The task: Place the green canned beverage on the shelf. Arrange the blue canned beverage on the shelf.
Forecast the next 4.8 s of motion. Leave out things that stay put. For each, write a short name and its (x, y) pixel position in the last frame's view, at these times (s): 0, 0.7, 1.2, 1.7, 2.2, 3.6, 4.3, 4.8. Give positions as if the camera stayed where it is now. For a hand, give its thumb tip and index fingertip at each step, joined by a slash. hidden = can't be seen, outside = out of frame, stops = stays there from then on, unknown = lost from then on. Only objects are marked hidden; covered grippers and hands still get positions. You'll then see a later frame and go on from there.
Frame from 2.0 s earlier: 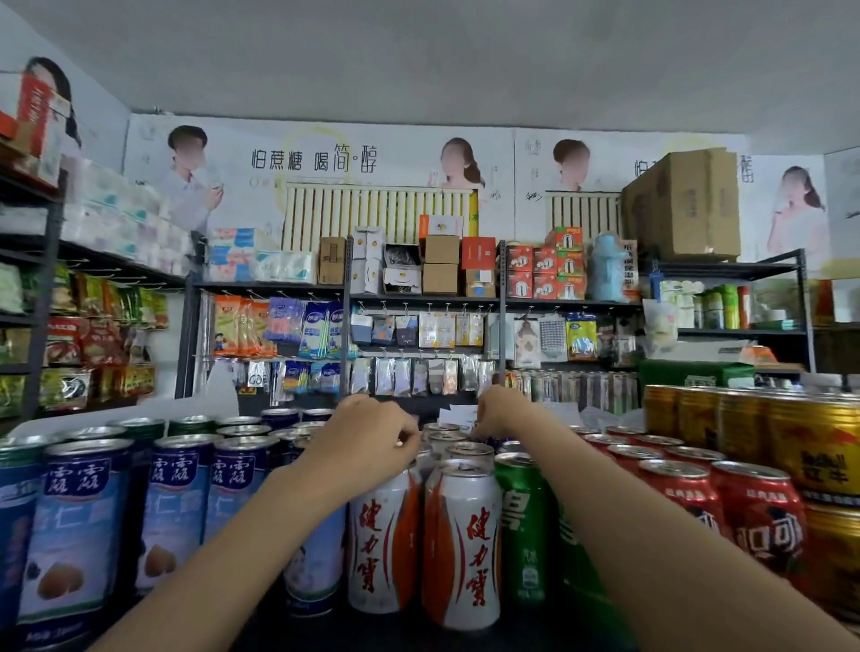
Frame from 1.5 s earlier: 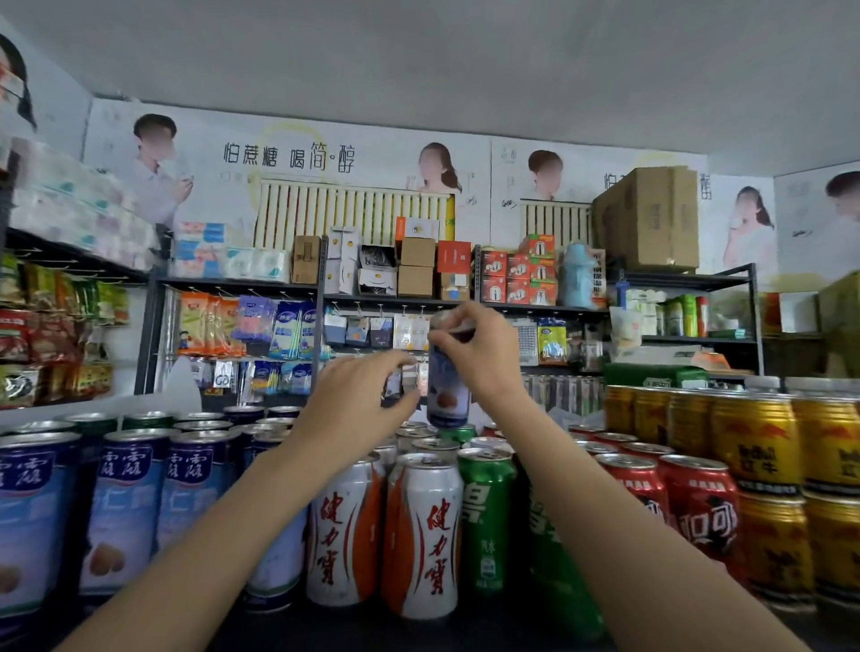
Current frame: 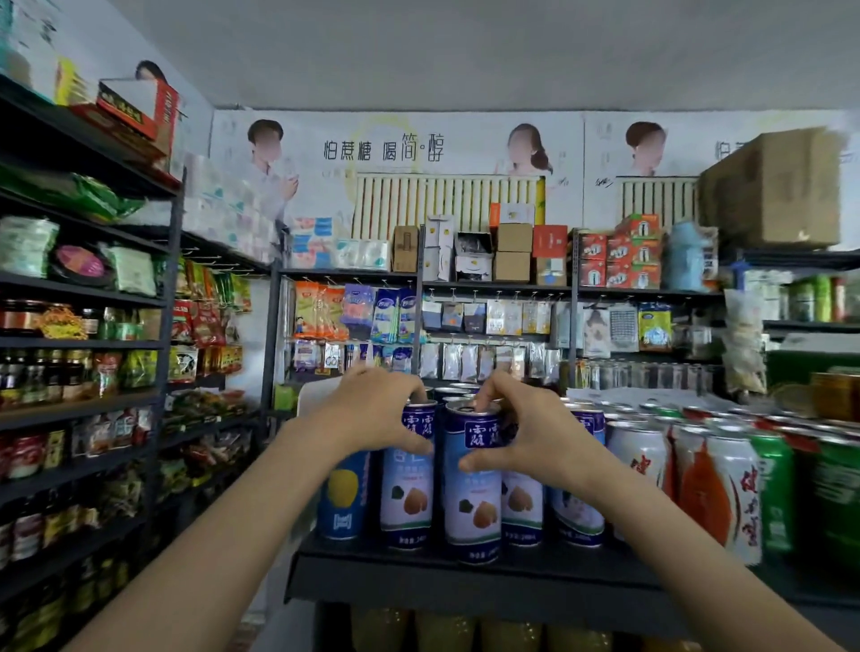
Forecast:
blue almond drink can: (473, 484) (466, 476) (450, 468) (436, 462) (435, 444) hidden hidden hidden
blue almond drink can: (521, 481) (521, 481) (521, 481) (521, 481) (517, 473) (456, 465) stops
blue can with child's face: hidden hidden hidden hidden hidden (530, 463) (527, 463) (488, 433)
left hand: (440, 446)/(430, 396) (422, 442)/(412, 385) (415, 442)/(412, 398) (412, 444)/(405, 408) (423, 434)/(410, 401) (473, 411)/(462, 394) (477, 410)/(464, 393) (532, 393)/(494, 349)
right hand: (452, 463)/(479, 412) (455, 482)/(463, 408) (444, 461)/(435, 390) (450, 424)/(425, 377) (512, 440)/(506, 394) (477, 386)/(467, 391) (518, 417)/(531, 411) (483, 362)/(490, 362)

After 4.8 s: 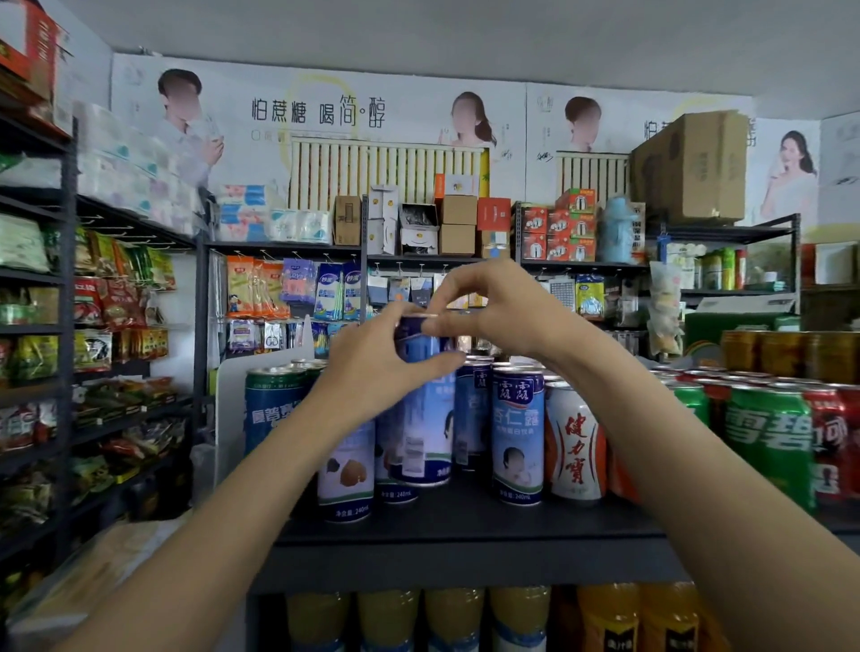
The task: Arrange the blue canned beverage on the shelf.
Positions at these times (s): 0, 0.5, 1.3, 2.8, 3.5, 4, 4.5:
blue can with child's face: (425, 399) (361, 272) (390, 302) (393, 303) (395, 302) (399, 301) (403, 295)
blue can with child's face: (470, 414) (470, 414) (470, 414) (470, 414) (462, 415) (491, 440) (529, 447)
left hand: (471, 354)/(432, 311) (386, 217)/(350, 194) (432, 276)/(375, 225) (424, 315)/(357, 229) (427, 318)/(361, 228) (432, 314)/(365, 227) (438, 307)/(365, 219)
right hand: (419, 324)/(426, 324) (448, 326)/(432, 311) (392, 349)/(402, 305) (480, 395)/(500, 362) (470, 351)/(462, 356) (492, 355)/(485, 367) (511, 381)/(505, 363)

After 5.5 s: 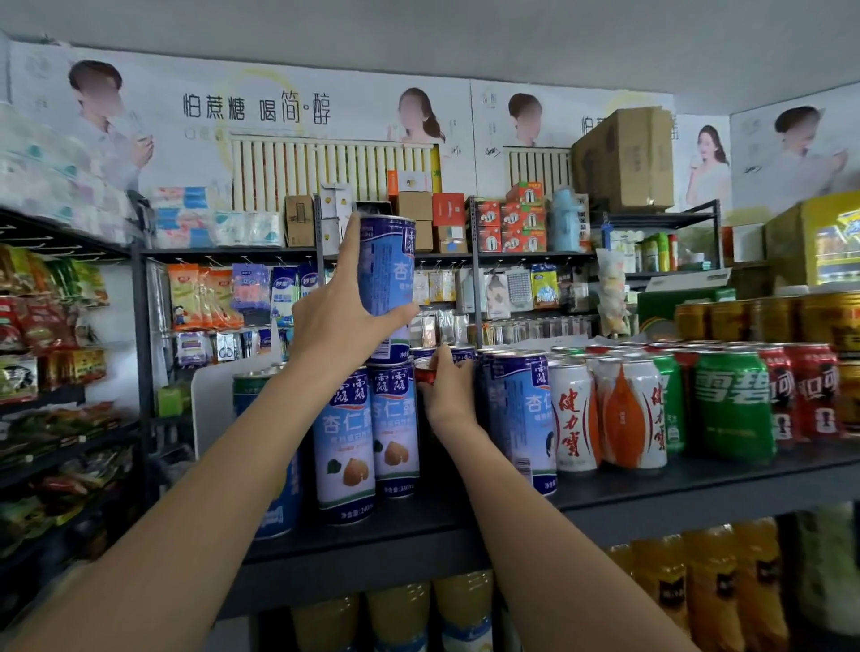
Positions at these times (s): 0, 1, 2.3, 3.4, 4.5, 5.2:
blue can with child's face: (387, 286) (389, 290) (458, 426) (448, 427) stops
red cola can: (426, 393) (432, 422) (590, 429) (840, 313) (774, 297) (771, 296)
left hand: (420, 302)/(349, 203) (431, 307)/(347, 205) (494, 437)/(425, 341) outside/(808, 265) (817, 304)/(747, 258) (819, 297)/(747, 263)
right hand: (431, 358)/(440, 358) (431, 391)/(443, 360) (540, 395)/(603, 363) (845, 287)/outside (789, 279)/(786, 254) (790, 277)/(778, 250)

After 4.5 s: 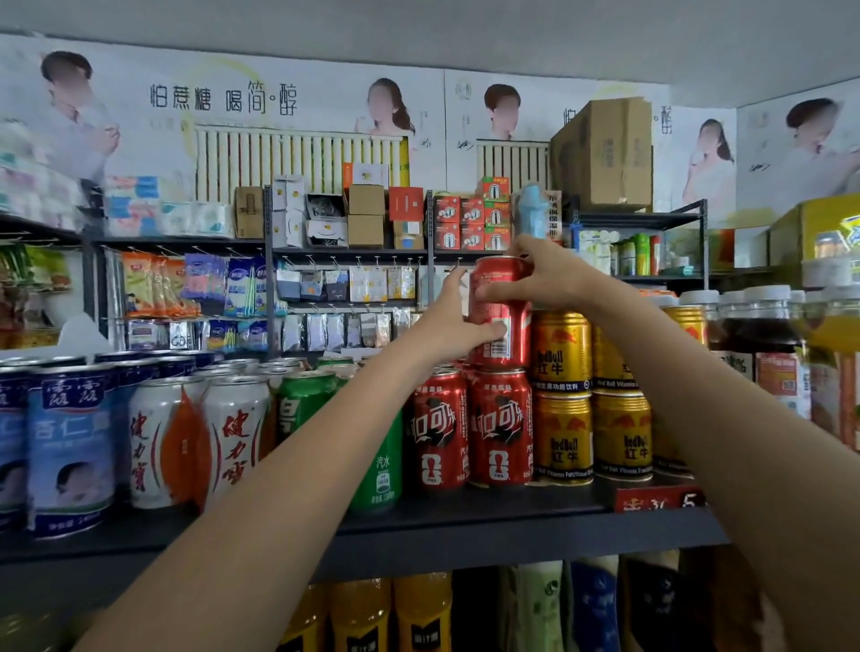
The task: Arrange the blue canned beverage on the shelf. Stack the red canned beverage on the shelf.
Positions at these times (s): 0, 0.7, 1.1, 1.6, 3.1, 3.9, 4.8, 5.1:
blue can with child's face: (7, 446) (7, 446) (7, 446) (7, 446) (79, 426) (84, 428) (31, 439) (39, 440)
blue can with child's face: (70, 450) (70, 450) (70, 450) (70, 450) (51, 451) (129, 429) (80, 425) (138, 419)
left hand: (506, 324)/(462, 265) (499, 316)/(448, 271) (371, 297)/(354, 258) (152, 372)/(179, 339) (68, 392)/(63, 358) outside outside (14, 394)/(34, 339)
right hand: (471, 292)/(495, 262) (471, 290)/(490, 257) (401, 292)/(417, 260) (289, 434)/(321, 342) (24, 456)/(58, 369) (42, 412)/(57, 352) (32, 376)/(57, 345) (163, 367)/(170, 358)

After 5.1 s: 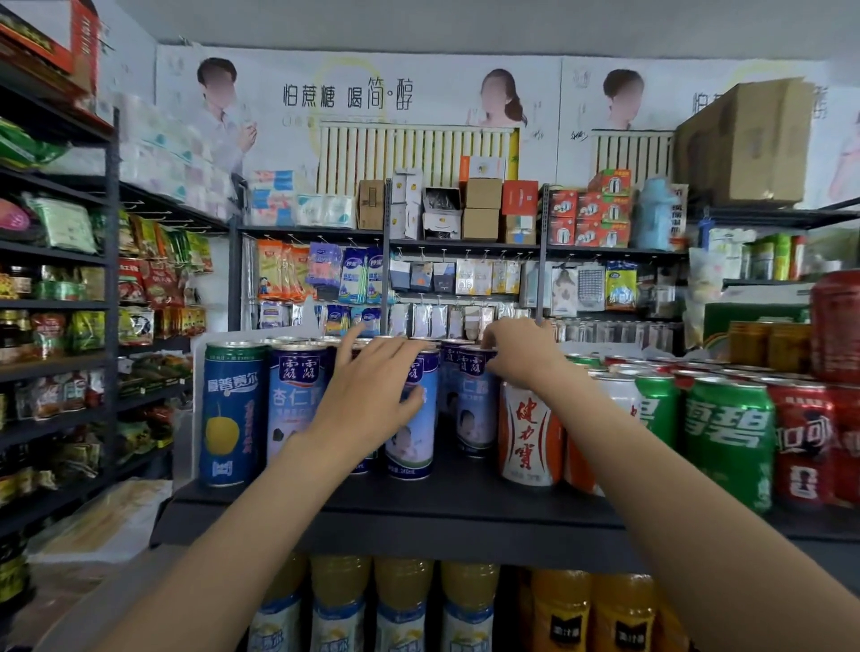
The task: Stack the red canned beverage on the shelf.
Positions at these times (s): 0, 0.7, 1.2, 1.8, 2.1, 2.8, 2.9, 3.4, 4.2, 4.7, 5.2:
blue can with child's face: (411, 411) (457, 402) (411, 408) stops
blue can with child's face: (476, 401) (461, 398) (451, 396) stops
white and orange can: (531, 430) (531, 430) (525, 430) (488, 429) (482, 431) (493, 428) (505, 429) (501, 422) stops
white and orange can: (602, 433) (602, 433) (593, 438) (608, 438) (595, 433) (568, 430) (573, 428) (564, 429) (563, 432) (559, 426) (559, 426)
green Sprite can: (728, 444) (728, 444) (728, 444) (728, 444) (728, 444) (728, 444) (728, 444) (715, 447) (628, 432) (639, 433) (642, 433)
left hand: (429, 373)/(431, 325) (480, 370)/(480, 324) (564, 404)/(561, 353) (556, 389)/(551, 363) (532, 382)/(523, 361) (535, 391)/(535, 343) (560, 382)/(564, 333) (610, 382)/(604, 370) (606, 381)/(610, 359) (670, 396)/(679, 356) (669, 420)/(683, 366)
right hand: (490, 355)/(485, 346) (604, 336)/(587, 331) (597, 426)/(594, 372) (591, 431)/(595, 375) (573, 429)/(573, 367) (561, 433)/(561, 355) (589, 430)/(591, 352) (705, 445)/(715, 371) (622, 426)/(634, 361) (745, 385)/(726, 348) (713, 390)/(698, 351)

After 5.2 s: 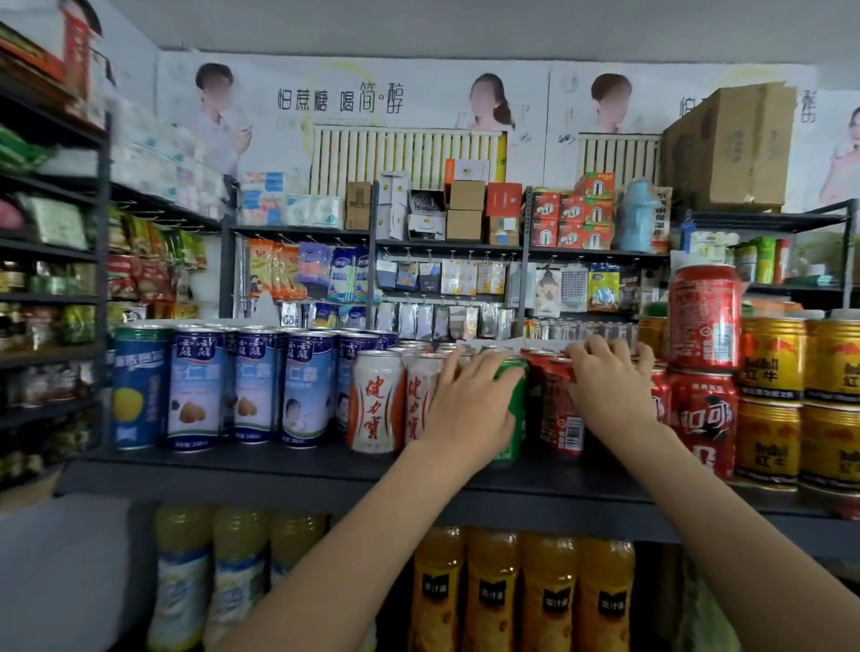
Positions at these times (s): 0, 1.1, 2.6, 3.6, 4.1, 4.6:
blue almond drink can: (196, 387) (196, 387) (214, 382) (216, 391) (202, 389) (202, 390)
blue can with child's face: (356, 383) (356, 383) (360, 387) (377, 396) (362, 396) (365, 393)
red cola can: (704, 319) (622, 302) (587, 418) stops
left hand: (511, 397)/(529, 350) (595, 361)/(571, 297) (212, 394)/(201, 335) (196, 416)/(170, 330) (230, 407)/(242, 342) (301, 423)/(295, 353)
right hand: (573, 375)/(566, 340) (594, 304)/(651, 236) (288, 389)/(303, 329) (279, 392)/(322, 324) (296, 396)/(315, 321) (330, 397)/(359, 331)

